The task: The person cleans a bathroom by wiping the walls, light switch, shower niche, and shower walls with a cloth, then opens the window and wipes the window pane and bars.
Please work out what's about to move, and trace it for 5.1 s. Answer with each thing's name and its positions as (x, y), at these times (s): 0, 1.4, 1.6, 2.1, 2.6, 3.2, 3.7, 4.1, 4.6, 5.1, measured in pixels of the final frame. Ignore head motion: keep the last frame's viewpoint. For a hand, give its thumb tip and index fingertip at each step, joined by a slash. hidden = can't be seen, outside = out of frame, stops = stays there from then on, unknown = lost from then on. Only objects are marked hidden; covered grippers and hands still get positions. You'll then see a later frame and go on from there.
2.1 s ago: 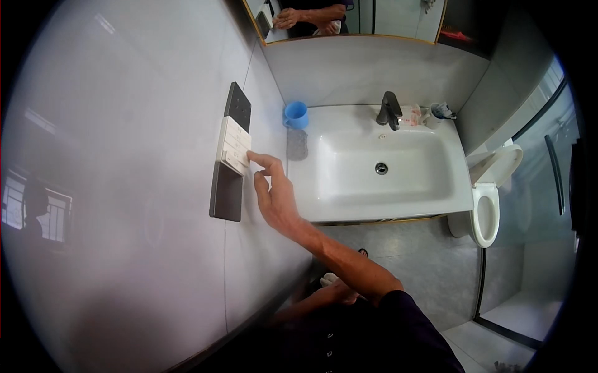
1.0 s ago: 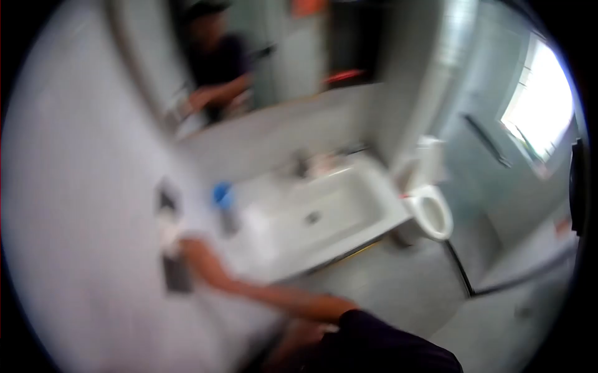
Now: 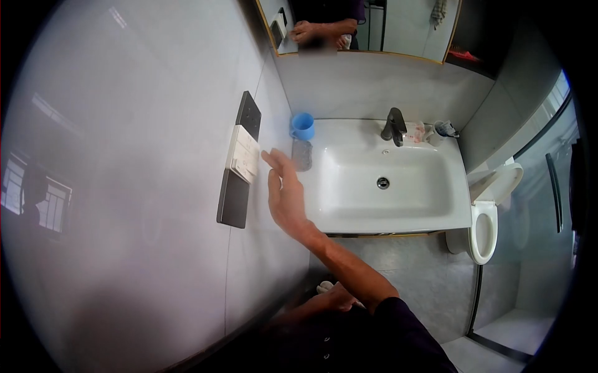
left hand: (358, 304)/(367, 298) (354, 284)/(364, 279) (355, 306)/(366, 302) (353, 303)/(365, 298) unknown
right hand: (274, 174)/(276, 153) (262, 166)/(261, 154) (265, 166)/(265, 149) (265, 159)/(265, 135) (259, 153)/(256, 127) (256, 155)/(252, 129) (251, 156)/(250, 130) (253, 166)/(250, 140) (259, 170)/(253, 145) (253, 191)/(243, 160)

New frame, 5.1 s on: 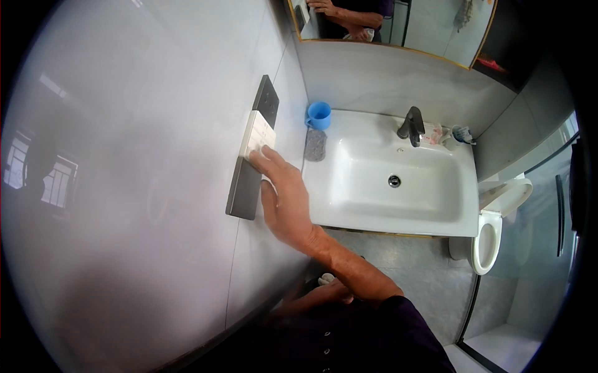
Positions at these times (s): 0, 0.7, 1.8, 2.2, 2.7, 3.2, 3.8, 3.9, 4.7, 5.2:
white cleaning cloth: hidden hidden (420, 307) (463, 309) (491, 314) (505, 308) (509, 325) (506, 328) (519, 331) (520, 343)
right hand: (268, 185)/(260, 154) (300, 241)/(300, 223) (433, 309)/(432, 299) (465, 317)/(474, 306) (488, 321)/(484, 317) (497, 322)/(496, 319) (506, 334)/(505, 332) (504, 336)/(503, 332) (515, 339)/(514, 341) (512, 348)/(511, 350)

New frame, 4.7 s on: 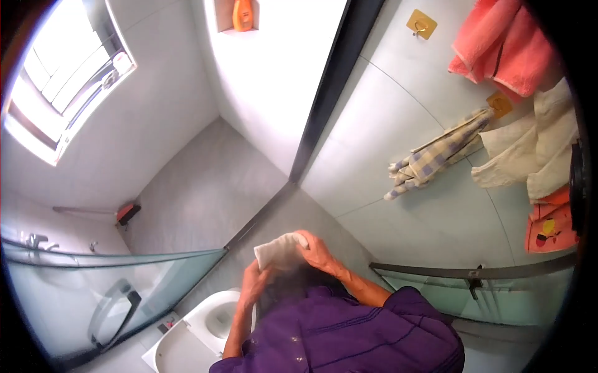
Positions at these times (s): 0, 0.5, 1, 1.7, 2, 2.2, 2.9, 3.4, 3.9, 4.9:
white cleaning cloth: (281, 252) (287, 204) (277, 139) (297, 23) (267, 10) (266, 33) (278, 56) (234, 49) (232, 53) outside
left hand: (272, 267)/(273, 259) (284, 209)/(284, 208) (266, 143)/(266, 140) (276, 23)/(278, 14) (256, 12)/(254, 10) (255, 37)/(252, 36) (272, 62)/(271, 58) (229, 53)/(229, 55) (229, 59)/(229, 57) outside
right hand: (297, 245)/(296, 233) (297, 202)/(299, 193) (290, 136)/(296, 132) (307, 37)/(329, 25) (276, 16)/outside (270, 37)/(275, 24) (283, 54)/(288, 47) (232, 46)/(238, 41) (234, 53)/(235, 46) outside

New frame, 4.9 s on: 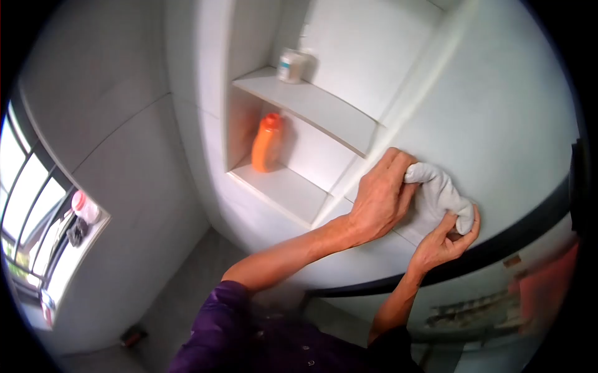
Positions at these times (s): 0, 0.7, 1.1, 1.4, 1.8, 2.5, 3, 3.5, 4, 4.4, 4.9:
white cleaning cloth: (439, 194) (487, 109) (466, 224) (471, 192) (484, 86) (473, 147) (325, 100) (283, 83) (322, 113) (251, 65) (218, 79)
left hand: (409, 185)/(414, 167) (450, 90)/(471, 60) (434, 224)/(456, 222) (429, 189)/(453, 185) (421, 97)/(442, 81) (446, 151)/(461, 136) (311, 120)/(318, 101) (255, 103)/(263, 90) (290, 132)/(293, 100) (234, 73)/(224, 43) (197, 90)/(197, 83)
right hand: (456, 214)/(473, 207) (507, 114)/(520, 90) (460, 228)/(481, 241) (451, 189)/(487, 199) (448, 92)/(480, 57) (453, 144)/(497, 153) (331, 109)/(334, 89) (276, 92)/(288, 84) (310, 130)/(329, 116) (250, 89)/(275, 79) (213, 90)/(220, 79)

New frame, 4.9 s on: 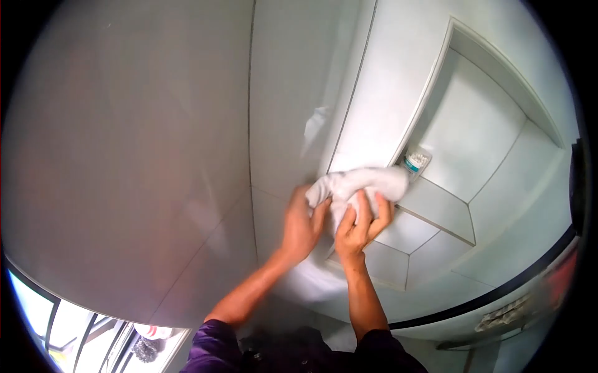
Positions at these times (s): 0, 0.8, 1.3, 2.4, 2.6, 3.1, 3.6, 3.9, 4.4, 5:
white cleaning cloth: (355, 189) (270, 159) (328, 206) (316, 229) (340, 150) (261, 121) (243, 178) (240, 221) (98, 219) (215, 247)
left hand: (321, 200)/(317, 188) (260, 194)/(261, 193) (316, 230)/(311, 223) (311, 248)/(310, 247) (330, 189)/(324, 185) (246, 172)/(234, 156) (235, 217)/(224, 206) (231, 256)/(224, 247) (98, 312)/(91, 310) (220, 283)/(209, 280)
right hand: (353, 205)/(363, 192) (265, 189)/(256, 173) (327, 231)/(324, 216) (314, 254)/(305, 236) (348, 172)/(340, 151) (251, 143)/(256, 121) (233, 203)/(239, 181) (232, 238)/(241, 216) (101, 281)/(76, 240) (212, 258)/(213, 240)

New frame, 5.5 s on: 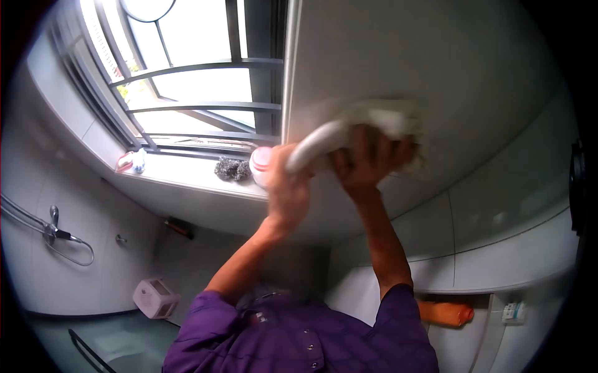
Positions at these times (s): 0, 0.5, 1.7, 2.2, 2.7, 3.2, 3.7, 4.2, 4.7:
white cleaning cloth: (360, 129) (363, 178) (408, 147) (339, 151) (336, 183) (238, 199) (181, 168) (165, 162) (167, 173)
left hand: (304, 161)/(304, 150) (327, 195)/(323, 187) (421, 179)/(433, 165) (324, 171)/(325, 151) (325, 195)/(329, 184) (227, 219)/(228, 208) (174, 174)/(170, 166) (168, 160)/(163, 153) (160, 170)/(160, 166)
right hand: (335, 151)/(356, 124) (349, 187)/(361, 177) (410, 164)/(443, 163) (324, 171)/(336, 151) (325, 194)/(339, 183) (233, 216)/(233, 204) (180, 177)/(186, 165) (168, 164)/(173, 157) (172, 175)/(175, 167)

